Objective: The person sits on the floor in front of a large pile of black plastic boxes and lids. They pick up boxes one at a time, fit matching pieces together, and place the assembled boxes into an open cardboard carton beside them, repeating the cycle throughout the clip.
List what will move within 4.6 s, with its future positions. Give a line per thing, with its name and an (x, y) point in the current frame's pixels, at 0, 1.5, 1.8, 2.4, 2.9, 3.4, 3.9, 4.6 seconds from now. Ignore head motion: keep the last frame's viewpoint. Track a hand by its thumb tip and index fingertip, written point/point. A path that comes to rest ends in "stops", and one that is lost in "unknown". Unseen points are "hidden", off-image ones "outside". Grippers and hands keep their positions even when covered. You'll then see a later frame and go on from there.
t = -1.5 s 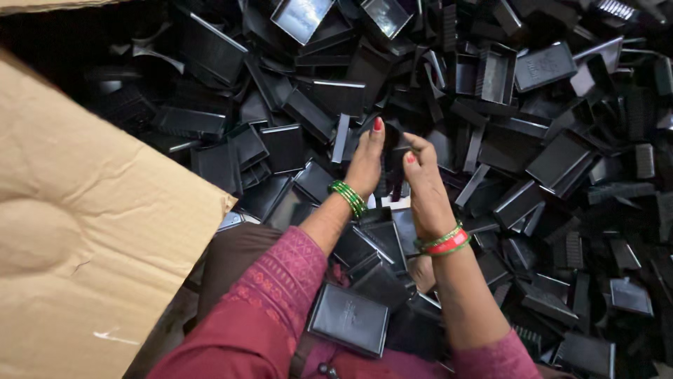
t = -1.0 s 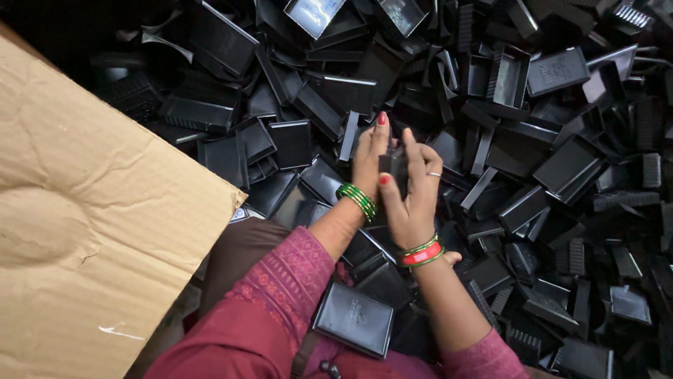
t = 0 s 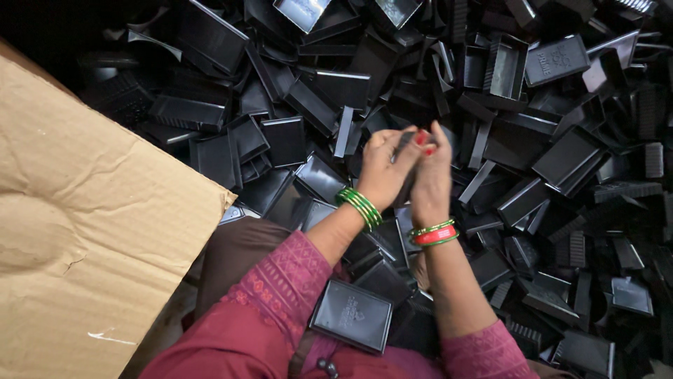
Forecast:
black plastic box tray: hidden (402, 169) (400, 170) (420, 171) (424, 161) (422, 157) (452, 195) hidden
black plastic box lid: hidden (536, 218) (570, 230) (464, 189) (438, 157) (434, 157) (464, 188) hidden
left hand: (422, 143)/(417, 129) (404, 190)/(397, 176) (405, 178)/(394, 165) (418, 145)/(441, 176) (411, 145)/(422, 135) (409, 149)/(420, 141) (454, 196)/(445, 184) (361, 140)/(359, 135)
right hand: (433, 151)/(433, 131) (515, 219)/(559, 223) (545, 242)/(599, 224) (448, 222)/(469, 151) (424, 173)/(454, 139) (418, 172)/(443, 140) (484, 170)/(469, 184) (523, 256)/(522, 237)

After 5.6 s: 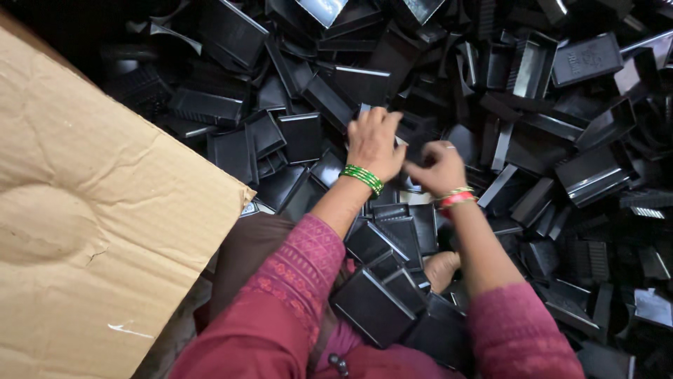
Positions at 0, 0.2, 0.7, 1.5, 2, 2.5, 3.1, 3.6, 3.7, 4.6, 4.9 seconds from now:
black plastic box tray: hidden (431, 154) (422, 155) (421, 151) (422, 144) (479, 227) hidden hidden hidden hidden hidden
black plastic box lid: (419, 158) (462, 133) (474, 139) (433, 137) (429, 144) (485, 222) hidden hidden hidden hidden hidden
black plastic box tray: hidden hidden hidden hidden hidden hidden hidden (416, 165) (414, 156) (379, 99) (387, 110)
left hand: (405, 151)/(399, 116) (441, 185)/(437, 114) (430, 124)/(442, 133) (412, 118)/(441, 127) (413, 122)/(441, 133) (478, 216)/(453, 208) (410, 191)/(404, 173) (424, 128)/(411, 142) (409, 121)/(414, 147) (416, 110)/(385, 107) (403, 97)/(380, 100)
right hand: (401, 162)/(424, 152) (450, 141)/(440, 137) (463, 148)/(490, 135) (424, 156)/(445, 124) (419, 160)/(441, 123) (502, 202)/(502, 206) (454, 199)/(461, 184) (432, 148)/(436, 153) (416, 156)/(416, 160) (416, 171)/(440, 155) (449, 151)/(464, 149)

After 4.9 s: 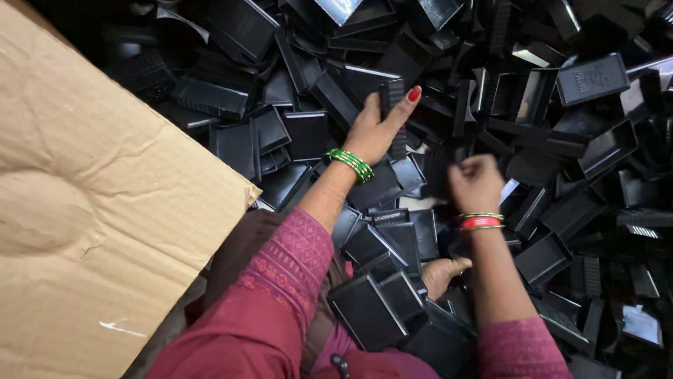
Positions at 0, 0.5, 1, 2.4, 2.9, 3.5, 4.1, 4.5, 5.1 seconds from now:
black plastic box tray: (393, 114) (429, 146) (444, 137) hidden hidden hidden hidden hidden hidden
black plastic box lid: (442, 174) (454, 146) (455, 137) hidden hidden hidden hidden hidden hidden
black plastic box tray: hidden hidden hidden hidden hidden hidden (431, 123) (367, 85) (388, 105)
left hand: (411, 101)/(386, 102) (434, 124)/(438, 125) (431, 131)/(456, 141) (417, 190)/(407, 168) (416, 187)/(404, 168) (421, 184)/(407, 165) (454, 163)/(429, 104) (392, 75)/(379, 61) (376, 69)/(403, 73)
right hand: (452, 158)/(466, 157) (452, 144)/(467, 134) (450, 146)/(465, 117) (433, 185)/(435, 165) (447, 176)/(453, 160) (472, 171)/(492, 147) (462, 142)/(463, 118) (472, 114)/(480, 99) (405, 157)/(406, 156)

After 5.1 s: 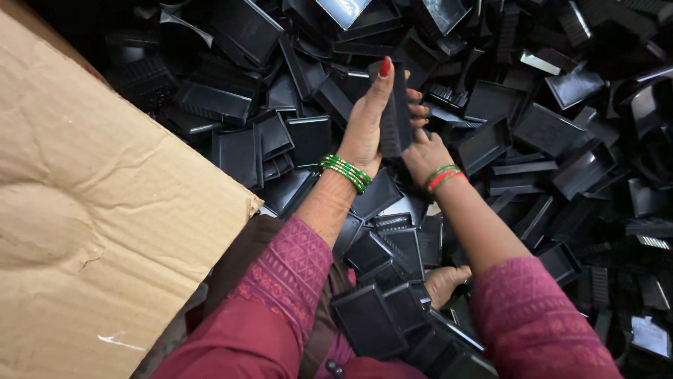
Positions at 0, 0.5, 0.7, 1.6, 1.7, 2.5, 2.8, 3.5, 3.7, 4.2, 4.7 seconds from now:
black plastic box tray: (393, 111) (440, 144) (436, 159) (492, 217) (513, 307) hidden hidden hidden hidden hidden hidden
black plastic box lid: hidden (455, 150) (447, 154) (500, 212) (518, 307) hidden hidden hidden hidden hidden hidden
black plastic box tray: hidden hidden hidden (471, 153) (471, 153) (478, 174) (474, 179) (469, 182) (499, 171) (485, 173) (471, 167)
black plastic box lid: hidden hidden hidden hidden hidden hidden hidden hidden (468, 170) (458, 165) (458, 160)
left hand: (381, 75)/(409, 78) (433, 106)/(440, 100) (434, 123)/(450, 122) (497, 216)/(467, 215) (477, 234)/(454, 227) (422, 143)/(409, 139) (416, 164)/(414, 158) (459, 146)/(441, 144) (477, 189)/(458, 146) (478, 174)/(457, 151) (471, 156)/(462, 151)
right hand: (410, 162)/(410, 160) (480, 124)/(467, 124) (453, 131)/(448, 113) (529, 186)/(510, 203) (508, 267)/(502, 259) (479, 178)/(475, 160) (475, 183)/(469, 173) (478, 178)/(468, 159) (511, 170)/(491, 158) (500, 169)/(483, 155) (477, 173)/(482, 147)

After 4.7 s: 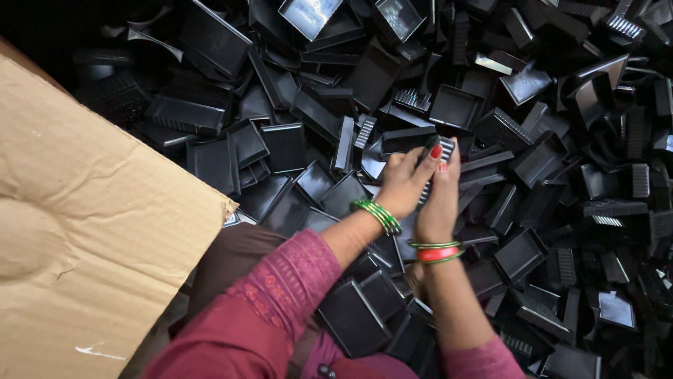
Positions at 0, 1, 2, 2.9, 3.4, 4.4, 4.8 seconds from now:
black plastic box tray: hidden hidden (414, 139) (397, 124) (413, 137) (424, 164) (420, 177)
black plastic box lid: hidden hidden (446, 184) (428, 172) (434, 155) (433, 155) (427, 173)
left hand: (438, 153)/(431, 150) (389, 106)/(386, 128) (409, 115)/(390, 117) (361, 72)/(388, 88) (442, 136)/(421, 101) (414, 120)/(431, 132) (434, 127)/(428, 140)
right hand: (446, 169)/(449, 144) (412, 307)/(388, 259) (442, 170)/(470, 155) (449, 135)/(451, 136) (420, 152)/(440, 146) (425, 153)/(444, 132) (444, 149)/(443, 139)

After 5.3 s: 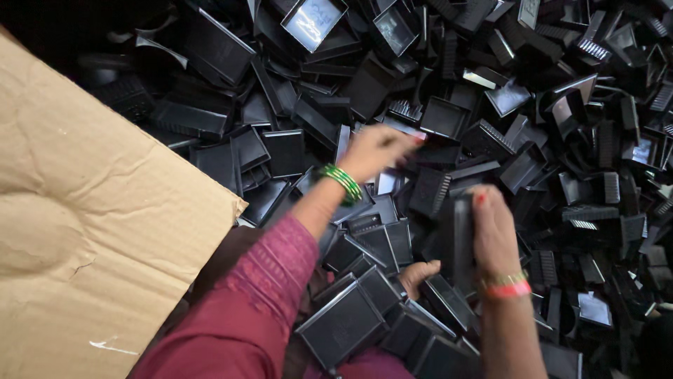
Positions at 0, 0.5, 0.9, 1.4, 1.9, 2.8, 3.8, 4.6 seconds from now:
black plastic box: hidden hidden (395, 147) (421, 175) (409, 175) (427, 157) hidden hidden
left hand: (421, 145)/(407, 149) (354, 125)/(352, 117) (361, 122)/(351, 117) (416, 137)/(420, 150) (415, 119)/(410, 136) (417, 127)/(427, 131) (384, 158)/(368, 141) (395, 106)/(409, 111)
right hand: (477, 193)/(460, 202) (370, 166)/(387, 127) (385, 148)/(414, 121) (423, 159)/(447, 155) (421, 161)/(436, 118) (421, 150)/(441, 125) (466, 308)/(445, 270) (440, 182)/(460, 163)

